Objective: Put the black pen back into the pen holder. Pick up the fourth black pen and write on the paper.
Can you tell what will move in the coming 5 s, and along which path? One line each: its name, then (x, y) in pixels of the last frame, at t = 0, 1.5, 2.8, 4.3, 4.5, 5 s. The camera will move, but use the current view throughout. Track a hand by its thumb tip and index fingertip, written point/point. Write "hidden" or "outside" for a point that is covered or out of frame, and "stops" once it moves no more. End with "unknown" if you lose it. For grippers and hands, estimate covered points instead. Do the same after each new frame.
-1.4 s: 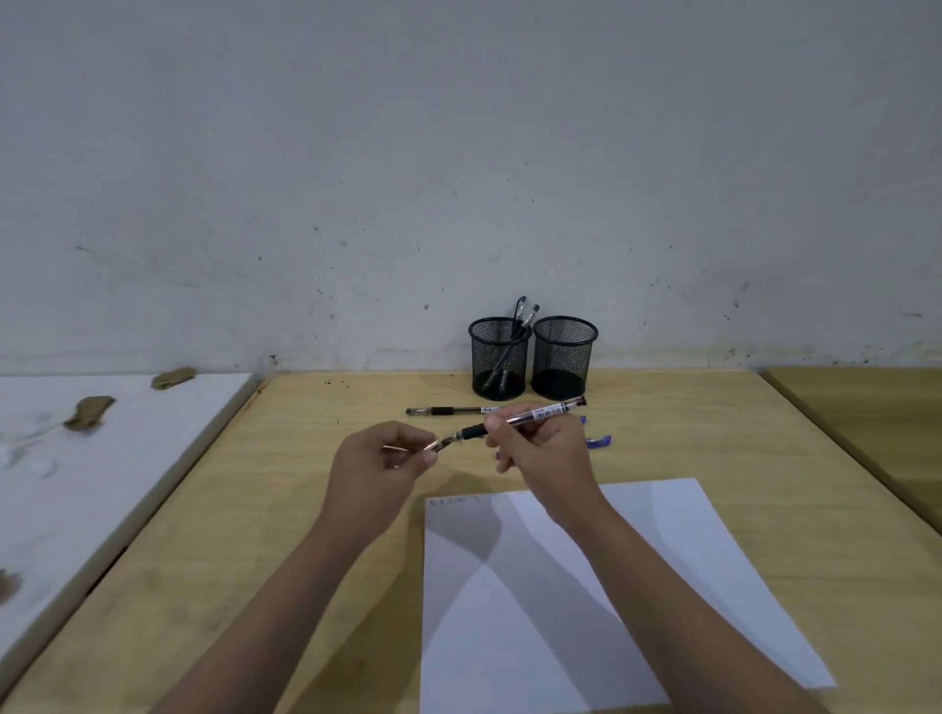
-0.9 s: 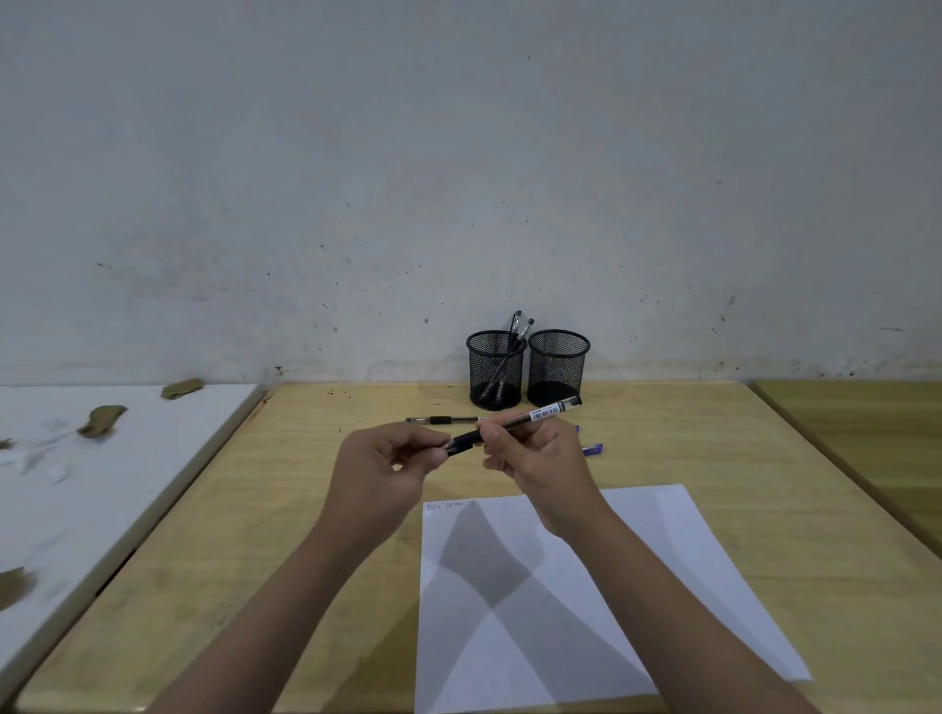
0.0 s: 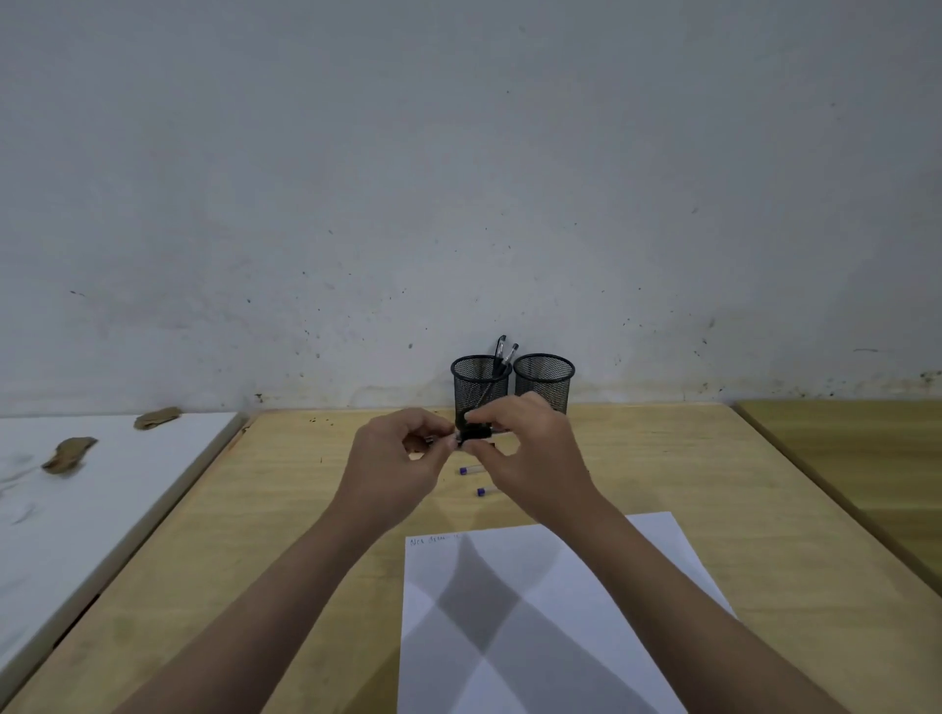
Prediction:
black pen with white label: (496, 430) (496, 380) stops
black pen: (446, 445) (446, 445) (517, 427) (555, 509) (524, 489) (522, 498)
black pen cap: (401, 447) (401, 447) (457, 466) (369, 535) stops
left hand: (452, 439)/(456, 430) (411, 466)/(379, 436) (451, 468)/(452, 455) (433, 615)/(427, 549) (432, 612)/(429, 545) (431, 613)/(424, 541)
right hand: (465, 440)/(469, 417) (445, 433)/(441, 421) (493, 438)/(507, 444) (508, 523)/(520, 525) (478, 499)/(496, 506) (481, 521)/(498, 519)

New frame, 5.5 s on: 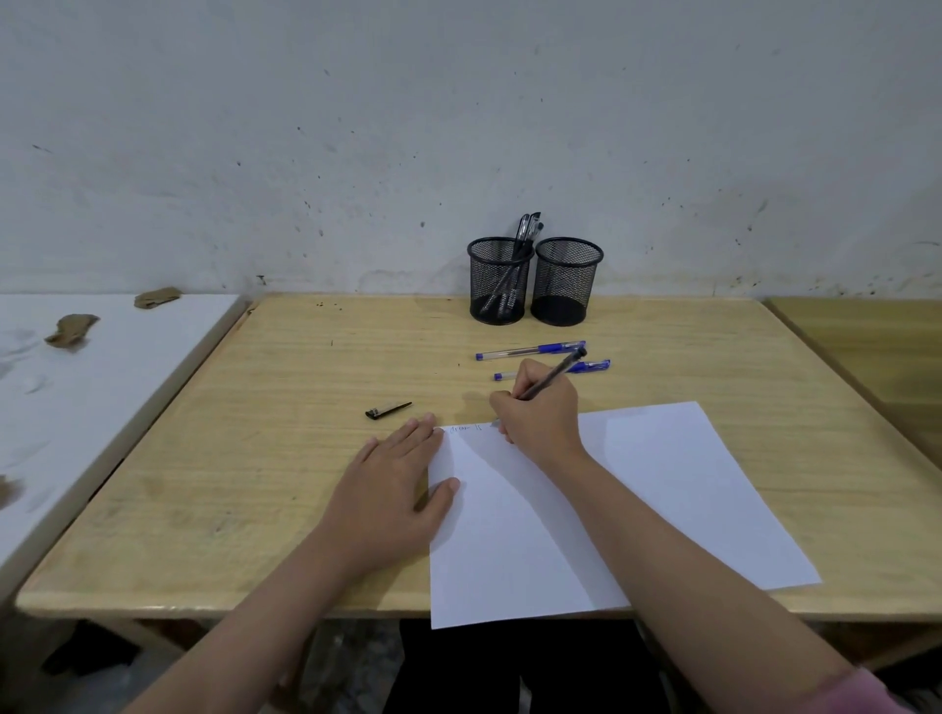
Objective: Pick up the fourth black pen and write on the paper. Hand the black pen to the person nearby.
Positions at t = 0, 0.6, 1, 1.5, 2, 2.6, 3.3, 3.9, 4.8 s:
black pen: (543, 384) (548, 382) (557, 381) (523, 356) (519, 344) (512, 331) (652, 391) outside hidden
black pen cap: (387, 411) (387, 411) (387, 410) (421, 384) (449, 376) (456, 357) (603, 381) outside hidden
left hand: (451, 480)/(442, 418) (457, 482)/(446, 419) (385, 412)/(377, 387) (417, 389)/(419, 374) (447, 385)/(454, 366) (452, 365)/(457, 352) (607, 384)/(599, 340) outside outside
right hand: (504, 399)/(523, 400) (510, 401)/(524, 400) (513, 366)/(521, 383) (499, 348)/(488, 353) (489, 343)/(477, 350) (501, 319)/(508, 371) (667, 407)/(662, 397) outside outside

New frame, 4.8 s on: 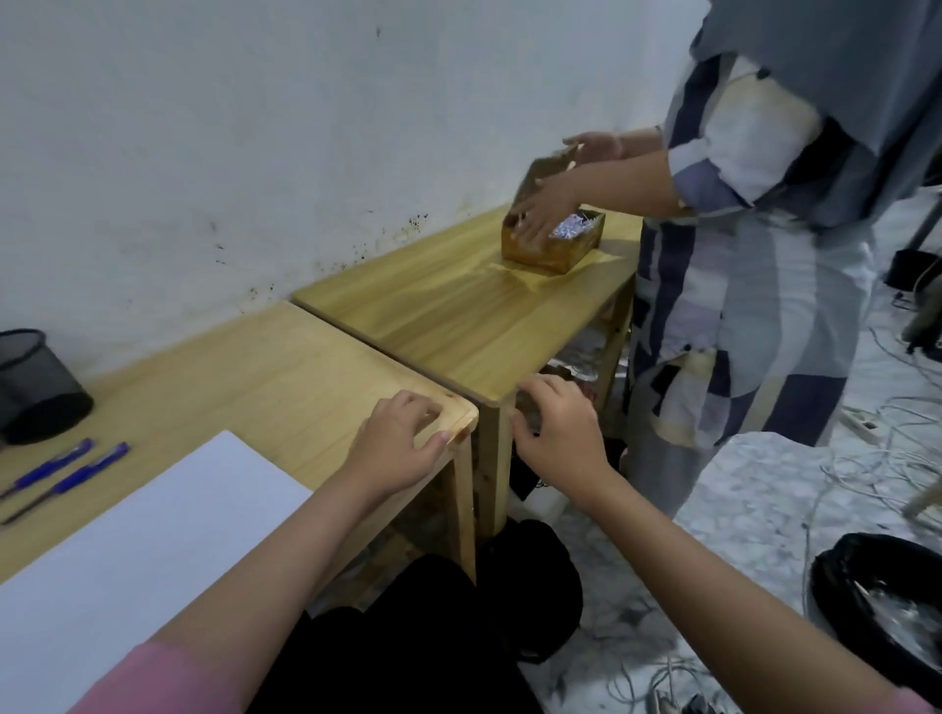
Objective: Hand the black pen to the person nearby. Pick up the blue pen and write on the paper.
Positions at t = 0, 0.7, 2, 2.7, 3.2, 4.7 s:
blue pen: (66, 484) (66, 484) outside outside (3, 447) (20, 534)
blue pen cap: (109, 458) (109, 458) outside outside outside outside
left hand: (451, 430)/(445, 405) outside outside outside outside outside
right hand: (512, 409)/(515, 382) (52, 518)/(54, 495) outside outside outside outside

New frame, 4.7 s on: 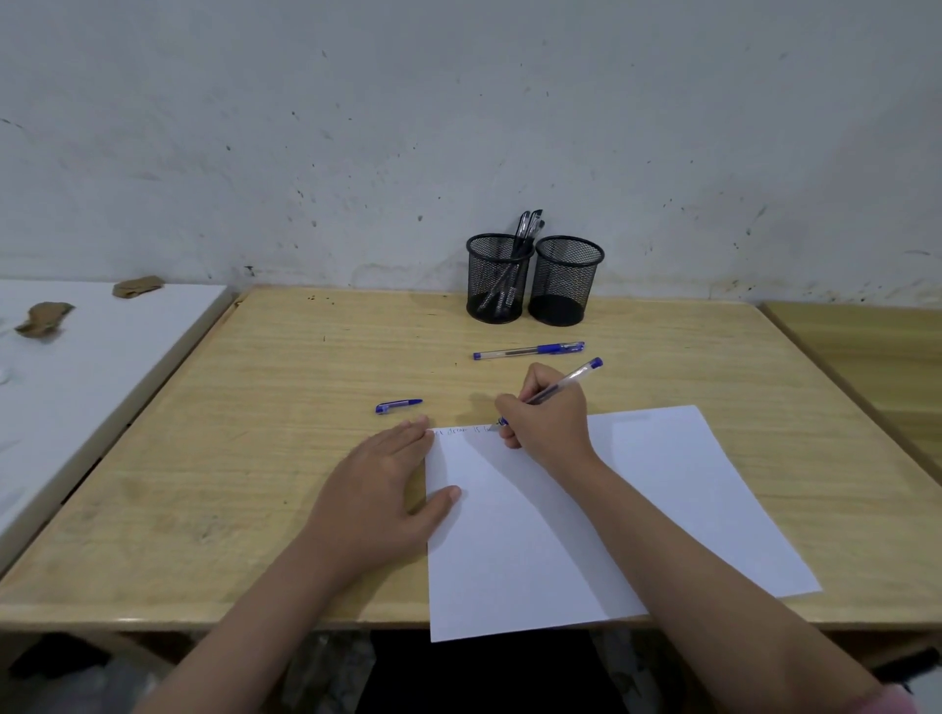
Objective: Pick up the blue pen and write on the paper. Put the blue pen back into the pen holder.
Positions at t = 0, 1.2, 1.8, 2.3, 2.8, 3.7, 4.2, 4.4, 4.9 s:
blue pen: (551, 392) (577, 388) (540, 364) (547, 338) (581, 330) (548, 339) (566, 330) (611, 275) (600, 218)
blue pen cap: (397, 405) (397, 405) (420, 387) (469, 367) (486, 362) (495, 370) (533, 311) (637, 227) (624, 177)
left hand: (456, 490)/(436, 423) (440, 461)/(429, 417) (403, 391)/(417, 389) (449, 371)/(470, 365) (462, 369)/(482, 363) (489, 376)/(498, 368) (545, 314)/(544, 293) (556, 271)/(548, 263) (564, 257)/(548, 251)
right hand: (509, 404)/(529, 405) (529, 383)/(547, 391) (512, 357)/(504, 360) (512, 336)/(504, 338) (546, 325)/(541, 331) (522, 345)/(516, 378) (558, 326)/(551, 313) (609, 267)/(639, 204) (610, 190)/(625, 160)

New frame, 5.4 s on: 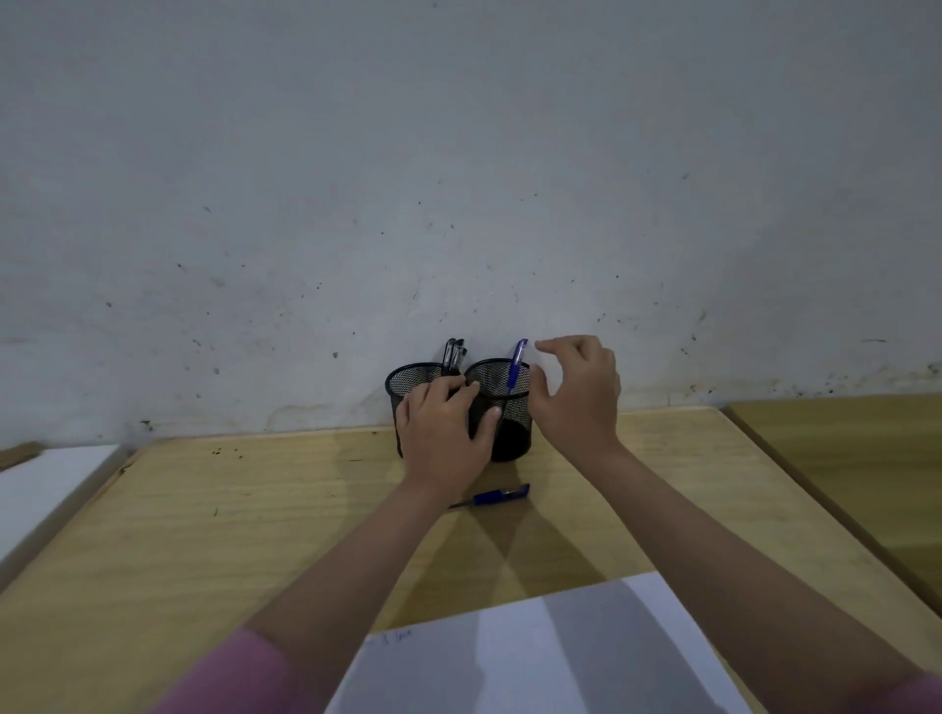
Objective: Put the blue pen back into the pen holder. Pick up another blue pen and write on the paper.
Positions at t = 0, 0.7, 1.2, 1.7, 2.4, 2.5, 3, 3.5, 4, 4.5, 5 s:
blue pen: (474, 501) (474, 501) (447, 504) (496, 562) (521, 529) (665, 497) (553, 556) (560, 643) (595, 623) (530, 567) (526, 579)
blue pen cap: (514, 492) (514, 492) (479, 521) (439, 556) (454, 579) (426, 634) (310, 616) (294, 623) (282, 641) stops
left hand: (494, 409)/(477, 390) (298, 713)/(287, 615) (299, 711)/(284, 618) (439, 641)/(420, 586) (430, 643)/(421, 658) (393, 695)/outside (286, 629)/(286, 628) (285, 634)/(283, 612) outside/(374, 651) outside/(369, 639) outside/(370, 644)
right hand: (538, 368)/(538, 346) (501, 534)/(490, 480) (492, 516)/(474, 506) (442, 576)/(454, 570) (500, 525)/(497, 549) (601, 485)/(605, 501) (504, 550)/(511, 587) (494, 598)/(524, 625) (533, 603)/(559, 624) (480, 564)/(504, 576) (480, 581)/(504, 591)

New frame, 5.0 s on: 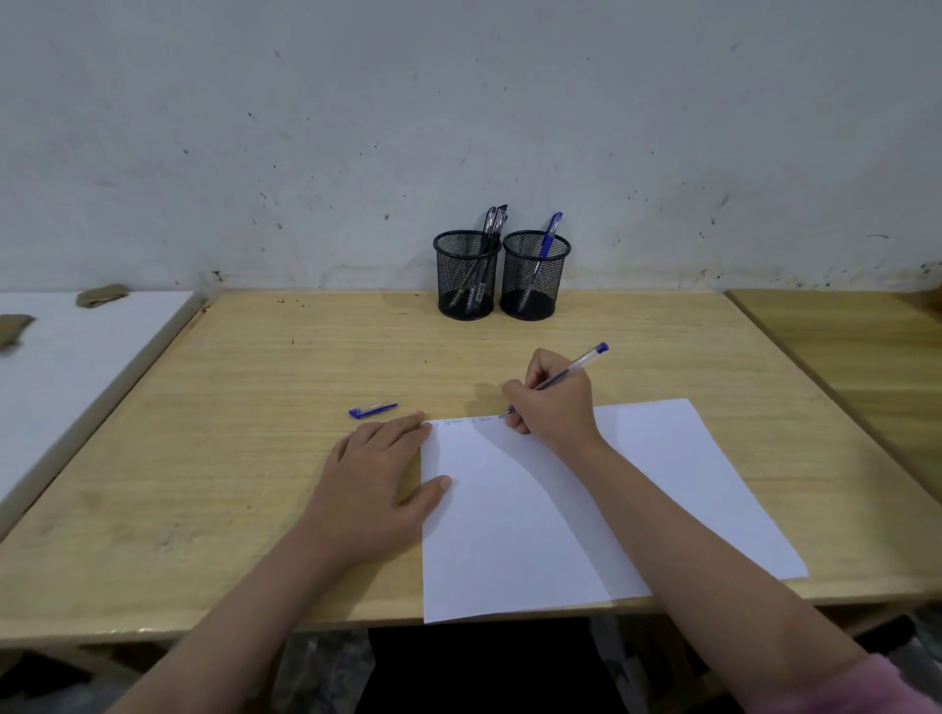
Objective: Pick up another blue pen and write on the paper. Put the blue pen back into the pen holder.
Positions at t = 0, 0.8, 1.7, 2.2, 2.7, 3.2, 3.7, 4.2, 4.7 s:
blue pen: (558, 377) (558, 378) (562, 378) (586, 375) (563, 353) (558, 346) (551, 347) (561, 313) (523, 314)
blue pen cap: (372, 411) (372, 411) (372, 411) (378, 407) (383, 404) (453, 368) (481, 370) (493, 340) (484, 299)
left hand: (447, 480)/(436, 420) (446, 479)/(434, 422) (445, 479)/(435, 420) (422, 458)/(412, 416) (385, 410)/(389, 395) (444, 379)/(450, 369) (466, 375)/(478, 369) (477, 339)/(489, 348) (506, 300)/(498, 308)
right hand: (517, 389)/(538, 389) (518, 393)/(538, 391) (525, 393)/(544, 391) (531, 363)/(558, 379) (535, 343)/(529, 357) (525, 339)/(516, 348) (520, 337)/(514, 350) (526, 307)/(514, 318) (517, 321)/(523, 286)

